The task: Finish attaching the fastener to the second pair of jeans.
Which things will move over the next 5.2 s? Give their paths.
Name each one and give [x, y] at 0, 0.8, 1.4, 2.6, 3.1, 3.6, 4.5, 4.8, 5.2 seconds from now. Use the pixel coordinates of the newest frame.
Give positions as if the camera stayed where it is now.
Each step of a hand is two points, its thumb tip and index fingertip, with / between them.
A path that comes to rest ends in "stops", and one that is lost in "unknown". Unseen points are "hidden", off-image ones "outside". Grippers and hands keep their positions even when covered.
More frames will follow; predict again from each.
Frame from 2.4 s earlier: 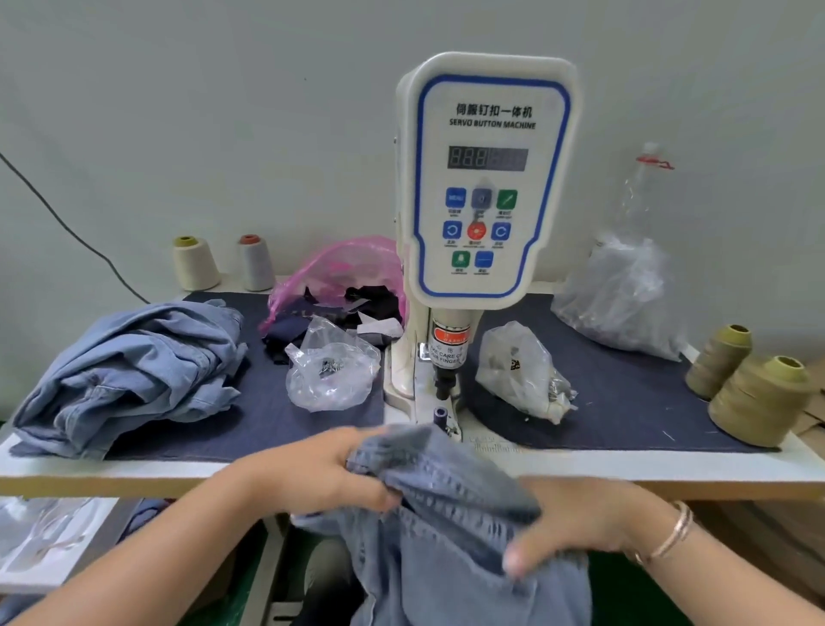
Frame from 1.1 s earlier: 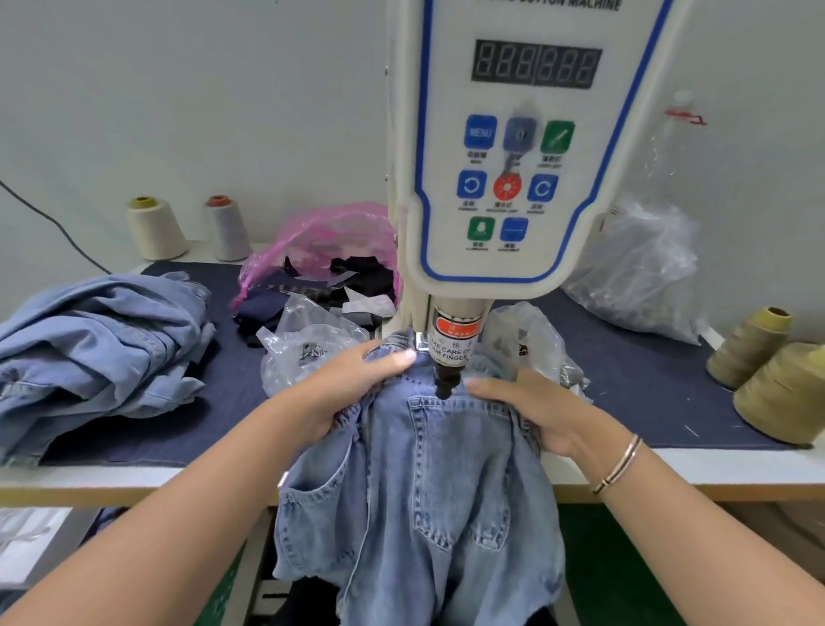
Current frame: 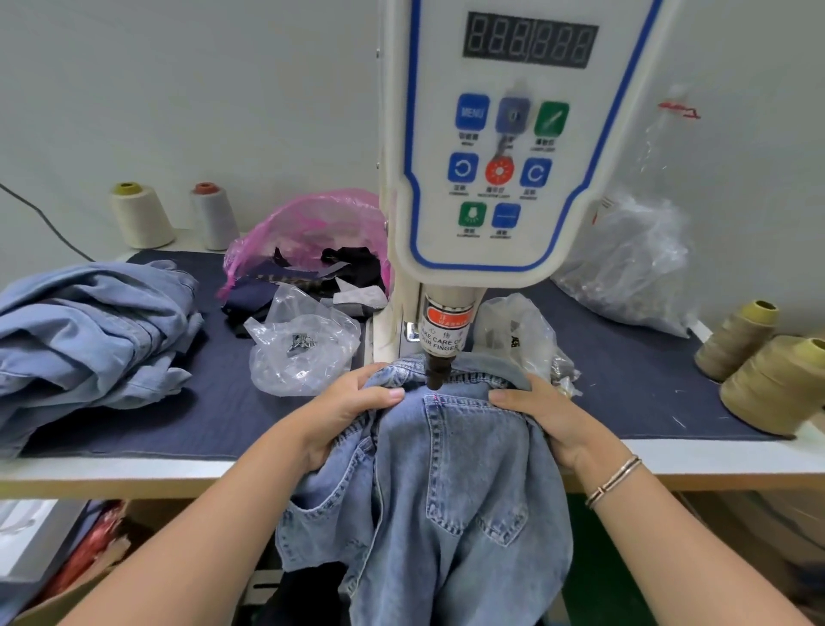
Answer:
light blue denim jeans: [438, 497] [435, 499] [424, 500] [390, 498] [396, 502] [374, 523] [372, 525] [371, 526] [371, 539]
left hand: [407, 396]/[411, 370] [402, 400]/[407, 365] [404, 382]/[423, 383] [373, 408]/[392, 398] [391, 426]/[410, 420] [340, 415]/[326, 423] [341, 415]/[326, 423] [341, 415]/[328, 424] [346, 415]/[353, 423]
right hand: [481, 396]/[464, 375] [477, 399]/[463, 380] [471, 396]/[451, 405] [511, 342]/[507, 341] [510, 338]/[505, 341] [524, 329]/[522, 338] [432, 394]/[423, 394] [449, 386]/[427, 393] [321, 360]/[304, 373]

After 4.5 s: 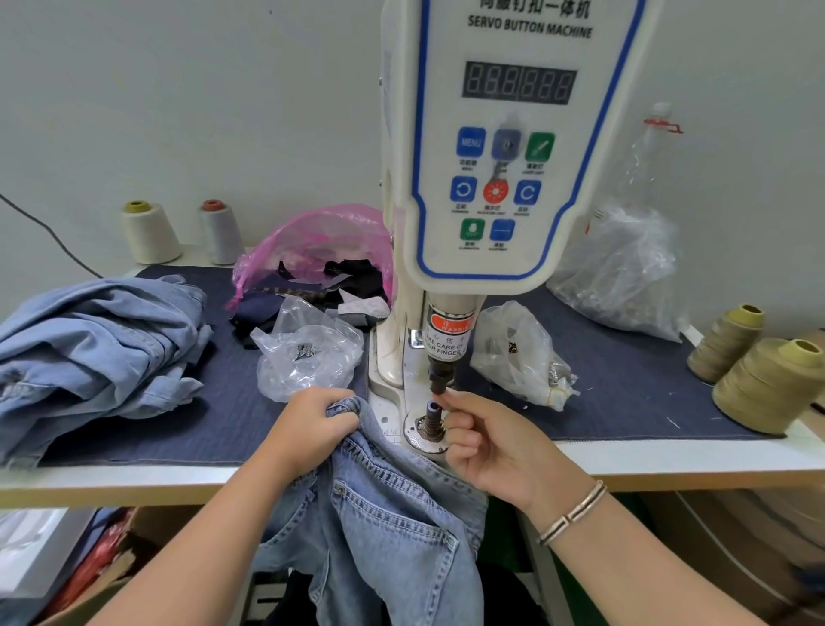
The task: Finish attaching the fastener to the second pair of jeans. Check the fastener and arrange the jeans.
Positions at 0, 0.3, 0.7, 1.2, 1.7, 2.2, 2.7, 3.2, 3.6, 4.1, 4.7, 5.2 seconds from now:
light blue denim jeans: [380, 527] [379, 528] [379, 540] [362, 525] [360, 522] [365, 529] [364, 527] [376, 536] [379, 536] [374, 531] [374, 531] [371, 515]
left hand: [348, 421]/[334, 429] [348, 421]/[335, 430] [353, 420]/[360, 428] [351, 421]/[327, 428] [350, 427]/[324, 433] [350, 434]/[326, 437] [351, 430]/[329, 435] [352, 422]/[346, 432] [350, 420]/[350, 429] [348, 423]/[333, 431] [350, 422]/[338, 431] [353, 427]/[366, 425]
right hand: [436, 397]/[427, 398] [452, 389]/[431, 396] [329, 367]/[312, 380] [321, 342]/[317, 341] [325, 338]/[319, 337] [320, 341]/[325, 341] [305, 340]/[300, 336] [328, 370]/[314, 367] [341, 386]/[333, 378] [449, 403]/[446, 400] [434, 401]/[427, 405] [442, 477]/[438, 437]

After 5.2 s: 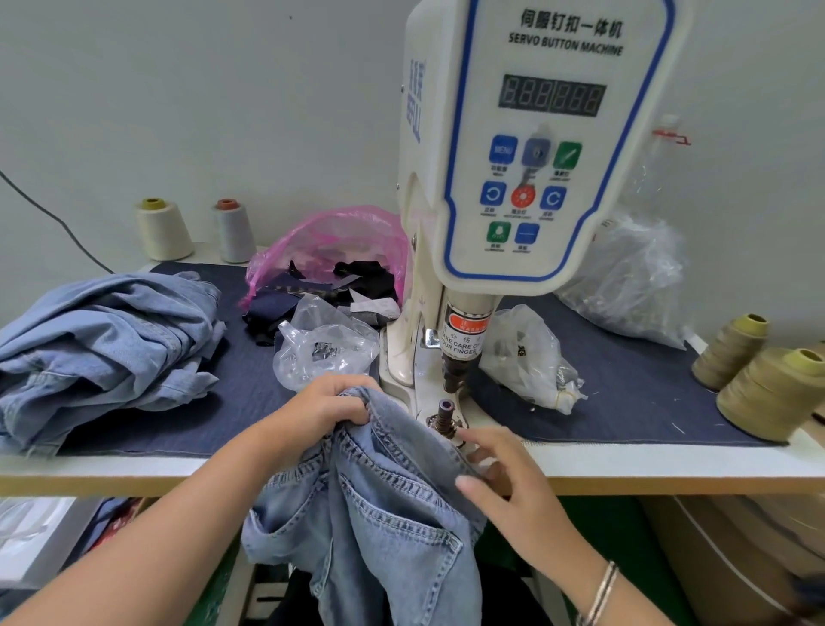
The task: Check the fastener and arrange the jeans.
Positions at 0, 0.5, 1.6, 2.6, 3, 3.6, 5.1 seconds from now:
light blue denim jeans: [384, 510] [406, 500] [413, 488] [410, 490] [409, 491] [422, 495] [403, 516]
left hand: [368, 423]/[381, 421] [405, 421]/[425, 402] [394, 398]/[395, 384] [388, 391]/[390, 383] [389, 390]/[389, 381] [400, 372]/[415, 391] [383, 419]/[353, 425]
right hand: [454, 475]/[450, 435] [473, 442]/[460, 468] [450, 409]/[453, 422] [448, 376]/[442, 389] [447, 377]/[441, 389] [472, 388]/[448, 395] [512, 368]/[516, 360]

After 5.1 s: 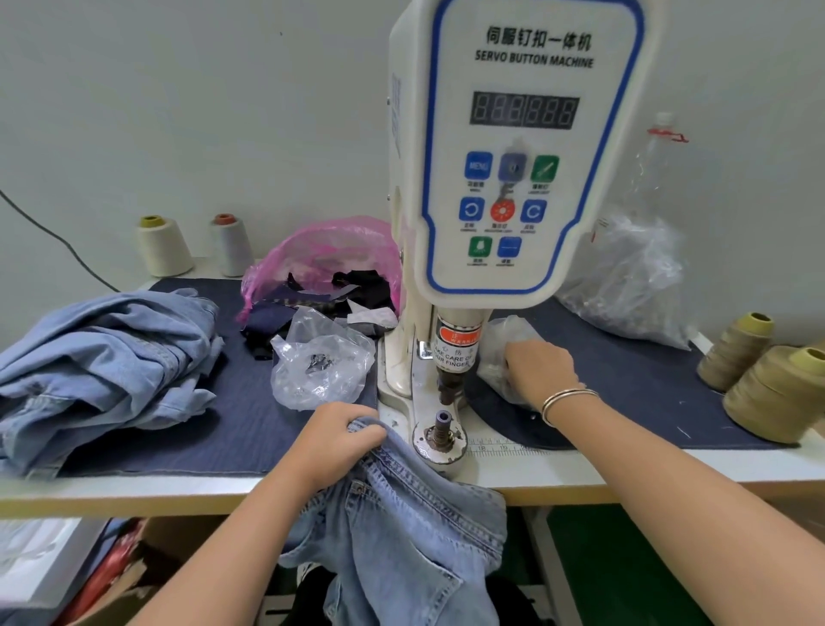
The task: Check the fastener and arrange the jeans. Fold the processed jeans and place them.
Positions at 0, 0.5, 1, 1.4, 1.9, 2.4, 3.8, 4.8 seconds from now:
light blue denim jeans: [402, 532] [398, 537] [399, 542] [398, 542] [397, 542] [396, 548] [387, 540] [375, 534]
right hand: [512, 375]/[516, 366] [521, 357]/[516, 365] [460, 396]/[458, 393] [442, 406]/[439, 419] [451, 405]/[460, 415] [436, 401]/[425, 408] [336, 352]/[331, 354] [333, 348]/[332, 348]

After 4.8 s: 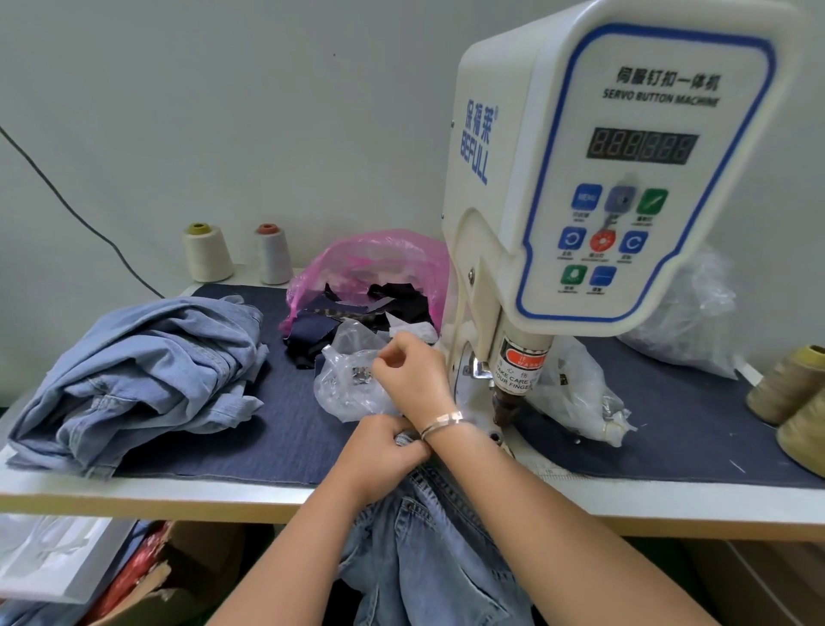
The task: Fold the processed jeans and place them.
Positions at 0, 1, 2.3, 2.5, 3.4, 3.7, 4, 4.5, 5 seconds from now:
light blue denim jeans: [423, 555] [444, 564] [520, 561] [521, 554] [495, 528] [483, 527] [477, 529] stops
left hand: [428, 443]/[407, 460] [421, 439]/[402, 455] [480, 533]/[480, 489] [460, 478]/[484, 448] [449, 444]/[463, 428] [452, 429]/[459, 412] [445, 427]/[449, 398] [445, 435]/[449, 402] [446, 436]/[448, 401]
right hand: [381, 361]/[380, 363] [488, 428]/[492, 442] [534, 432]/[504, 441] [545, 427]/[514, 435] [528, 398]/[512, 406] [522, 401]/[508, 410] [519, 406]/[503, 415] [517, 407]/[502, 416] [515, 411]/[498, 421]

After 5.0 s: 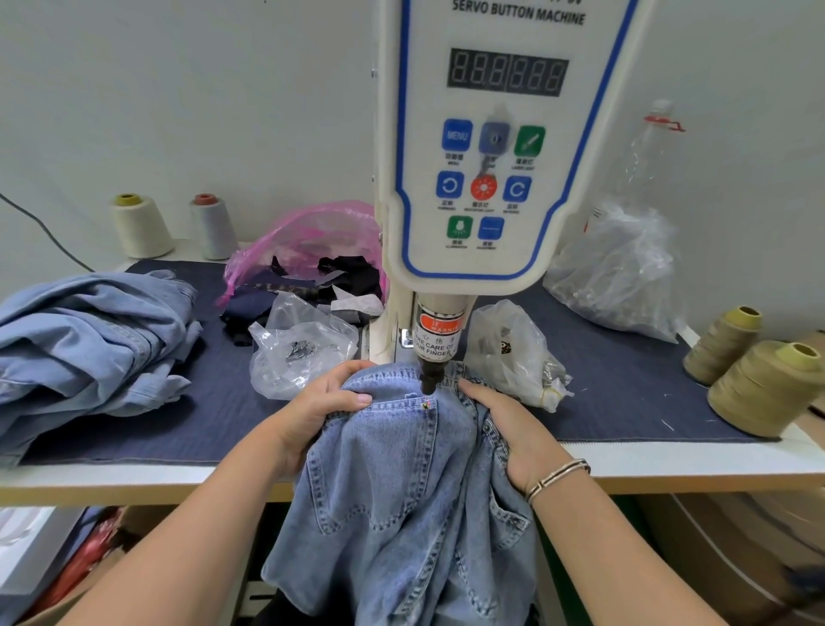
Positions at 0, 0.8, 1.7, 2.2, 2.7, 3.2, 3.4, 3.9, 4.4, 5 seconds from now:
light blue denim jeans: [409, 497] [417, 514] [419, 508] [447, 540] [414, 530] [403, 534] [372, 542] [346, 543] stops
left hand: [375, 407]/[386, 372] [378, 404]/[362, 428] [411, 419]/[371, 439] [450, 470]/[429, 490] [366, 415]/[324, 439] [364, 414]/[324, 440] [363, 412]/[321, 441] [344, 419]/[345, 426] [334, 415]/[326, 433] [342, 426]/[333, 446]
right hand: [452, 380]/[438, 391] [519, 335]/[511, 350] [501, 358]/[502, 356] [475, 352]/[475, 354] [429, 396]/[429, 405] [434, 399]/[419, 399] [396, 426]/[370, 418] [306, 345]/[294, 347] [308, 345]/[302, 337] [307, 335]/[302, 332]

